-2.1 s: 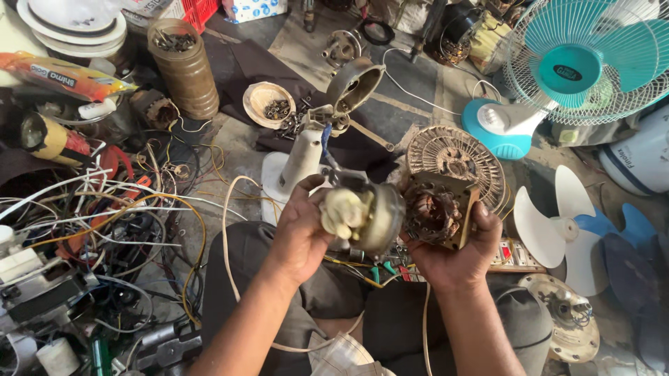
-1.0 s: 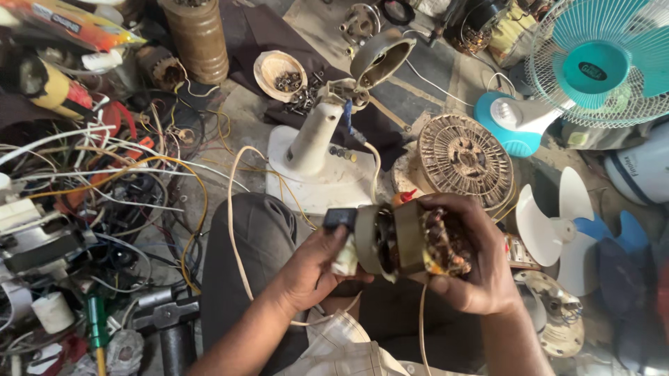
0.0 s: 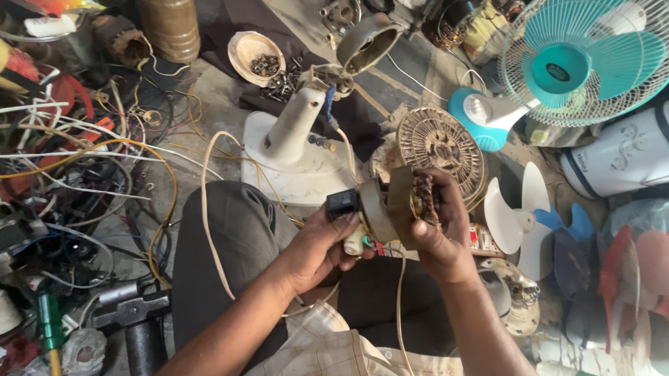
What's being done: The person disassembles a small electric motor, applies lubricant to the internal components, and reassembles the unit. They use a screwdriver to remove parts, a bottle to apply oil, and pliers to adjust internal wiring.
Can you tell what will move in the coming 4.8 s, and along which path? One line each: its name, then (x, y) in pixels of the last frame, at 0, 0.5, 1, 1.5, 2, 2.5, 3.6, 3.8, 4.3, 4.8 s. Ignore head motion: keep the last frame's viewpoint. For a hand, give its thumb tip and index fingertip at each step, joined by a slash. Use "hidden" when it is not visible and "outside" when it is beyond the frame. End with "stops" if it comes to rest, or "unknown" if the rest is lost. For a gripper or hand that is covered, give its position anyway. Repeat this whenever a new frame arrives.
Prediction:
motor end housing with gearbox and capacitor: (366, 212) (356, 223) (346, 228) (345, 228) (343, 230) (338, 231) (337, 218) (333, 219) (324, 218) (313, 218)
square stator with copper windings: (412, 204) (401, 234) (389, 248) (386, 243) (386, 240) (382, 233) (365, 219) (358, 219) (360, 210) (347, 215)
left hand: (350, 214)/(362, 209) (345, 235)/(358, 196) (352, 258)/(355, 203) (350, 257)/(350, 206) (350, 262)/(347, 206) (347, 271)/(338, 203) (329, 194)/(339, 195) (323, 190)/(332, 192) (310, 194)/(319, 195) (296, 195)/(300, 196)
right hand: (420, 229)/(421, 172) (398, 281)/(416, 199) (391, 282)/(400, 220) (380, 296)/(389, 207) (363, 272)/(378, 207) (364, 266)/(367, 200) (354, 254)/(369, 175) (353, 253)/(359, 175) (343, 238)/(364, 184) (334, 248)/(351, 185)

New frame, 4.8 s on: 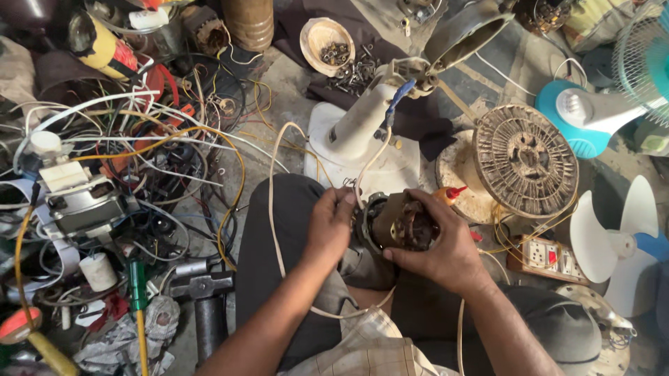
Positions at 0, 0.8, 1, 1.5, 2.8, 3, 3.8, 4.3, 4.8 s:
left hand: (352, 197)/(355, 198) (380, 243)/(359, 192) (381, 246)/(362, 192) (375, 247)/(362, 193) (368, 242)/(359, 198) (377, 243)/(357, 200) (367, 247)/(353, 207) (353, 213)/(358, 198) (357, 211)/(353, 202)
right hand: (389, 256)/(411, 193) (386, 245)/(410, 191) (384, 242)/(407, 190) (396, 207)/(397, 217) (397, 217)/(398, 200) (410, 201)/(397, 208) (389, 245)/(410, 188) (391, 250)/(409, 193) (384, 249)/(404, 189)

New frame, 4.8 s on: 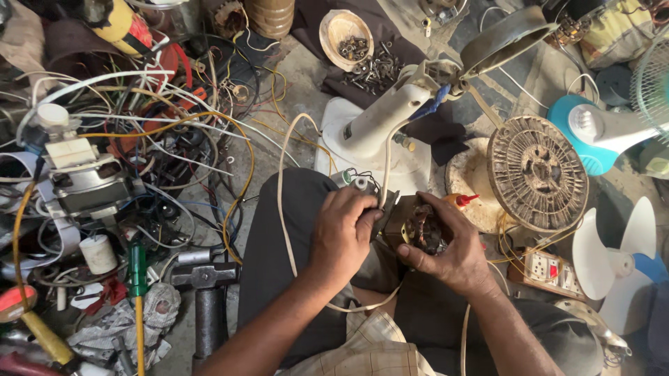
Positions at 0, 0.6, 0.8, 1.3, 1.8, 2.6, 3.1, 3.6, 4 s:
motor end housing with gearbox and capacitor: (379, 221) (372, 219) (375, 217) (369, 225) (370, 225) (411, 209) (425, 228) stops
square stator with copper windings: (416, 227) (401, 227) (404, 227) (401, 232) (404, 231) (448, 214) (464, 241) (467, 241) (471, 244)
left hand: (375, 212)/(372, 203) (366, 200)/(361, 191) (365, 224)/(362, 190) (382, 259)/(379, 192) (384, 257)/(382, 192) (436, 252)/(426, 185) (445, 265)/(452, 197) (446, 243)/(434, 192) (448, 245)/(445, 190)
right hand: (398, 253)/(422, 194) (383, 254)/(414, 194) (387, 257)/(420, 195) (380, 262)/(415, 198) (382, 259)/(418, 193) (424, 249)/(453, 176) (433, 270)/(477, 195) (432, 264)/(483, 197) (435, 267)/(492, 198)

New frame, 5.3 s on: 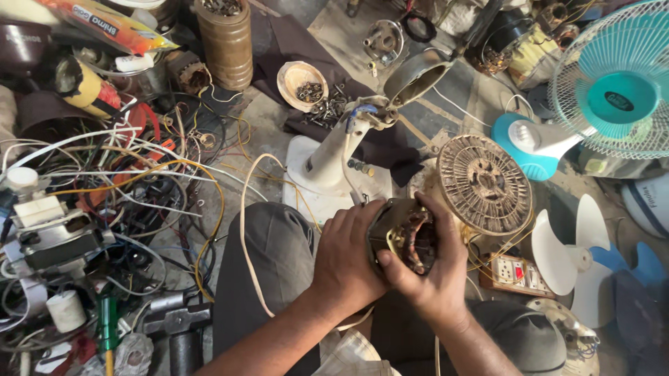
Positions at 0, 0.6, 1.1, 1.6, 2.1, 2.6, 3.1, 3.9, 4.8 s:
motor end housing with gearbox and capacitor: (374, 235) (351, 227) (320, 219) (316, 216) (316, 228) stops
square stator with copper windings: (407, 236) (388, 225) (332, 197) (328, 195) (339, 219) (337, 216) (342, 221) stops
metal rotor with shaft: hidden hidden (375, 242) (375, 242) (375, 242) (372, 240) (460, 198) (344, 188) (335, 204)
left hand: (400, 252)/(381, 198) (402, 268)/(361, 185) (356, 231)/(321, 181) (350, 225)/(314, 181) (360, 247)/(318, 190) (358, 246)/(314, 192) (360, 251)/(319, 196) (362, 248)/(319, 194) (363, 245)/(321, 193)
right hand: (382, 257)/(420, 197) (379, 271)/(415, 188) (459, 244)/(467, 235) (404, 246)/(416, 233) (402, 262)/(404, 256) (420, 252)/(416, 246) (598, 215)/(584, 214) (401, 189)/(415, 177) (387, 204)/(384, 193)

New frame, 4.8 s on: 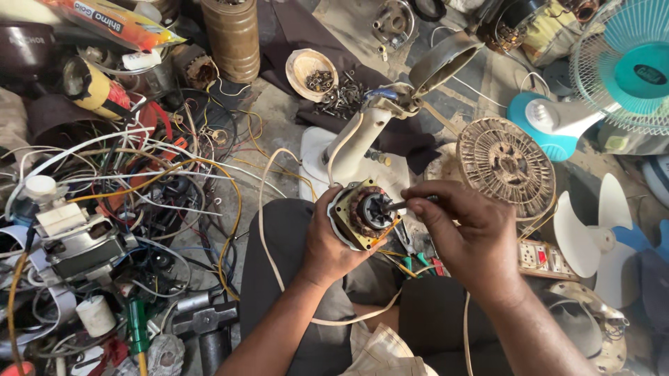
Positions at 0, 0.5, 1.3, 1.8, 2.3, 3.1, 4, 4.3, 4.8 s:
left hand: (385, 241)/(340, 189) (383, 241)/(343, 190) (386, 249)/(345, 191) (385, 242)/(343, 189) (384, 255)/(347, 193) (381, 251)/(346, 192) (378, 240)/(337, 191) stops
right hand: (416, 200)/(412, 189) (403, 188)/(412, 160) (374, 231)/(385, 191) (377, 224)/(390, 192) (379, 236)/(378, 182) (369, 248)/(377, 193) (360, 235)/(393, 186) (370, 228)/(382, 192) (382, 227)/(401, 187)

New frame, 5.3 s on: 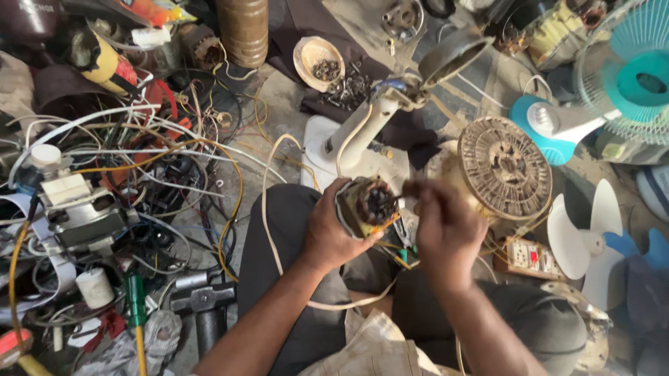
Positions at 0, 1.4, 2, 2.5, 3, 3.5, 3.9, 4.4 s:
square stator with copper windings: (369, 206) (367, 203) (361, 203) (366, 201) (367, 200) (358, 193) (352, 192) (349, 191)
metal rotor with shaft: (382, 202) (374, 197) (369, 199) (374, 196) (377, 193) (362, 183) (353, 182) (351, 177)
oil bottle with red nozzle: (443, 198) (443, 198) (443, 198) (443, 198) (443, 198) (443, 198) (435, 211) (530, 157)
left hand: (383, 231)/(351, 178) (383, 231)/(347, 177) (383, 229)/(344, 177) (381, 229)/(344, 176) (381, 228)/(347, 176) (376, 223)/(340, 166) (372, 222)/(343, 174) (368, 220)/(339, 175)
right hand: (428, 188)/(422, 179) (403, 189)/(399, 172) (389, 201)/(390, 177) (386, 179)/(407, 178) (401, 179)/(396, 168) (436, 216)/(441, 219) (409, 223)/(432, 214) (459, 182)/(481, 171)

